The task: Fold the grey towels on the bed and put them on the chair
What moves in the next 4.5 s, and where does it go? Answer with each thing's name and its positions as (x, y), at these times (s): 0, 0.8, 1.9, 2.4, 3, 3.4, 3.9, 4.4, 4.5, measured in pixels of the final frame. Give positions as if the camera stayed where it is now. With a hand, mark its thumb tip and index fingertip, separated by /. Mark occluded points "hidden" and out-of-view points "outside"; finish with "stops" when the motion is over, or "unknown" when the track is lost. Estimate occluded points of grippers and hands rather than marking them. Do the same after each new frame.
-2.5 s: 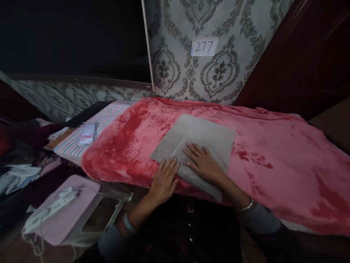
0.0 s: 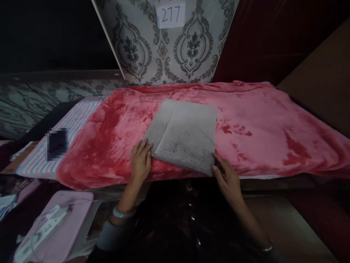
left hand: (150, 152)/(154, 145) (147, 142)/(146, 134) (156, 159)/(155, 149) (168, 162)/(173, 158) (166, 164)/(173, 163) (166, 163)/(172, 162) (168, 160)/(171, 154) (172, 145)/(176, 136) (171, 145)/(175, 137)
right hand: (214, 166)/(212, 153) (209, 162)/(210, 149) (197, 169)/(191, 160) (205, 168)/(196, 161) (207, 170)/(198, 166) (208, 170)/(200, 166) (209, 170)/(202, 164) (208, 167)/(202, 162) (207, 167)/(202, 162)

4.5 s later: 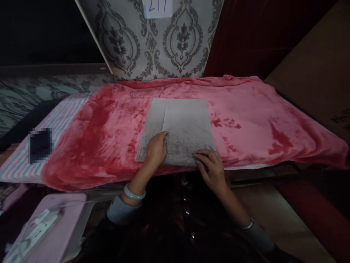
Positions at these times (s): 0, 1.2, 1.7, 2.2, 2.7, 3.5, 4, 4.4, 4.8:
left hand: (163, 141)/(167, 133) (174, 151)/(178, 139) (172, 153)/(177, 138) (173, 154)/(178, 138) (174, 158)/(179, 140) (172, 156)/(178, 139) (175, 154)/(177, 138) (167, 162)/(171, 147) (164, 164)/(169, 149)
right hand: (198, 161)/(193, 156) (169, 130)/(162, 122) (167, 107)/(164, 102) (168, 104)/(165, 101) (167, 102)/(166, 104) (168, 98)/(164, 97) (166, 113)/(164, 106) (167, 113)/(165, 106) (195, 136)/(192, 126)

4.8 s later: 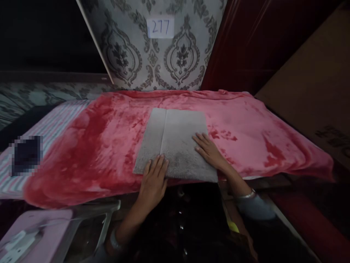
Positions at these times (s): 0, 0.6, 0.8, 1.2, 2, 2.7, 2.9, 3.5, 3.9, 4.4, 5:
folded grey towel: (177, 142) (177, 142) (179, 141) (180, 141) (178, 141) (200, 94) (214, 74) (171, 144) (169, 144) (170, 140) (170, 139)
left hand: (163, 176)/(169, 160) (164, 176)/(170, 158) (165, 176)/(170, 159) (176, 177)/(183, 159) (174, 165)/(184, 157) (203, 68)/(199, 67) outside unknown
right hand: (194, 147)/(191, 137) (219, 169)/(216, 161) (216, 172)/(212, 167) (215, 171)/(212, 167) (219, 172)/(209, 172) (198, 154)/(193, 147) (200, 142)/(200, 136) (202, 130)/(202, 134) (199, 131)/(198, 128) (198, 128)/(198, 119) (166, 124)/(169, 116)

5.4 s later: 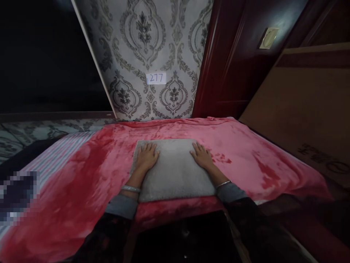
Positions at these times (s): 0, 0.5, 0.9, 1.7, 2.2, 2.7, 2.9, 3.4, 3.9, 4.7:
folded grey towel: (171, 167) (171, 167) (171, 167) (170, 170) (170, 171) (173, 168) (178, 164) (178, 173) (181, 171) (181, 171)
left hand: (157, 152)/(155, 145) (157, 160)/(156, 150) (155, 173)/(153, 160) (140, 168)/(134, 158) (140, 158)/(139, 163) (140, 154)/(140, 155) (144, 159)/(143, 158) (150, 156)/(143, 144) (163, 156)/(159, 147) (164, 155)/(159, 146)
right hand: (191, 151)/(192, 144) (166, 170)/(168, 157) (177, 168)/(179, 157) (197, 165)/(200, 155) (197, 157)/(196, 161) (200, 144)/(199, 143) (203, 143)/(202, 143) (191, 149)/(191, 141) (170, 153)/(171, 144) (214, 154)/(209, 148)

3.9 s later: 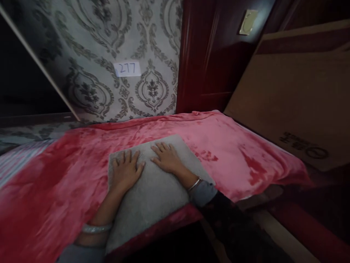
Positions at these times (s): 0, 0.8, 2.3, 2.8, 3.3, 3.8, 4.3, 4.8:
left hand: (142, 162)/(137, 152) (142, 161)/(137, 151) (142, 170)/(139, 158) (143, 203)/(140, 182) (151, 225)/(148, 198) (158, 229)/(162, 204) (148, 203)/(152, 181) (161, 196)/(157, 176)
right hand: (150, 159)/(151, 147) (200, 153)/(194, 146) (196, 166)/(192, 157) (202, 187)/(199, 172) (184, 204)/(179, 182) (185, 214)/(178, 192) (186, 185)/(176, 172) (168, 184)/(162, 170)

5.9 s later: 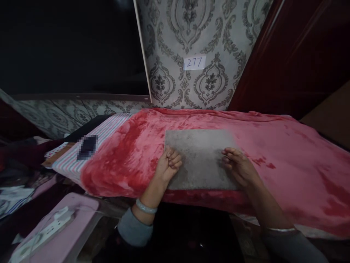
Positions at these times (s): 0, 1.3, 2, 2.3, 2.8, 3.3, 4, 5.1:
folded grey towel: (201, 158) (201, 158) (201, 158) (201, 158) (200, 158) (202, 156) (215, 161) (216, 162)
left hand: (171, 147)/(169, 156) (185, 145)/(179, 135) (182, 149)/(181, 140) (173, 150)/(174, 141) (172, 147)/(170, 143) unknown
right hand: (225, 152)/(226, 150) (205, 144)/(207, 136) (228, 155)/(232, 147) (230, 155)/(233, 147) (235, 150)/(233, 148) (236, 140)/(237, 141) (240, 142)/(238, 143) (242, 140)/(242, 141)

